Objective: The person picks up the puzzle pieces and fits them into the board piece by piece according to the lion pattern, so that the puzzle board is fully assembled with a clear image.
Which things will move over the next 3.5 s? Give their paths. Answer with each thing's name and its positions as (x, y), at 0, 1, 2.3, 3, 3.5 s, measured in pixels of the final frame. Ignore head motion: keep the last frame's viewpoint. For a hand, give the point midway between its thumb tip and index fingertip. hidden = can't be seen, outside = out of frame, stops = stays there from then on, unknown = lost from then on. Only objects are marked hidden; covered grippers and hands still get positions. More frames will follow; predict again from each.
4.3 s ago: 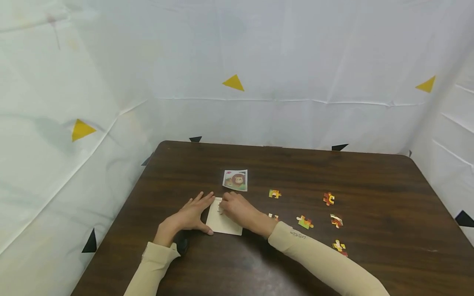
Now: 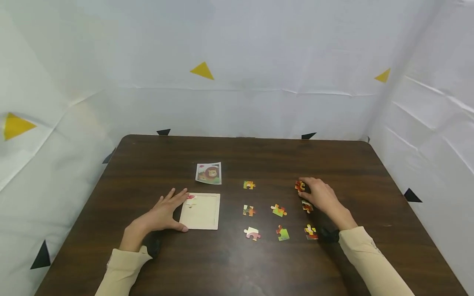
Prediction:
right hand: (297, 185) (304, 193) (276, 205) (277, 227) (266, 227)

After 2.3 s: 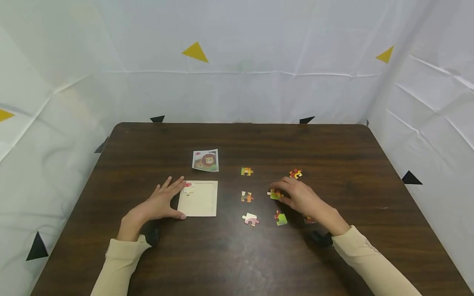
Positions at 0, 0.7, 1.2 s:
right hand: (275, 193) (276, 214) (265, 214)

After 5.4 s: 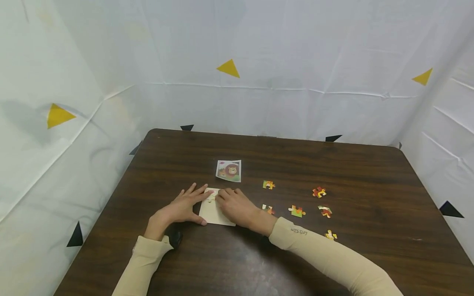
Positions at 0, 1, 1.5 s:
right hand: (222, 200) (223, 200) (230, 194)

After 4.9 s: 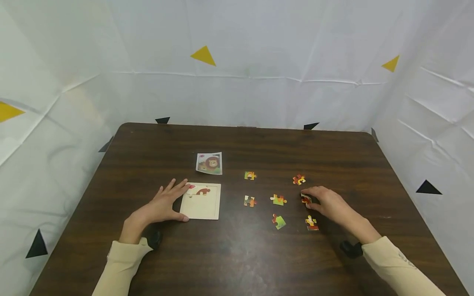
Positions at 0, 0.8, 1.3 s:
puzzle corner piece with mane and dark leaf: (305, 199) (303, 196) (260, 188)
right hand: (303, 197) (304, 195) (264, 188)

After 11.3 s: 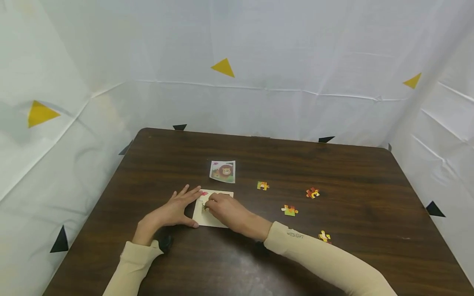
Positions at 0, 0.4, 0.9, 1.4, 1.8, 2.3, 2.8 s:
right hand: (211, 206) (210, 207) (208, 208) (201, 216) (201, 216) (202, 218) (210, 214)

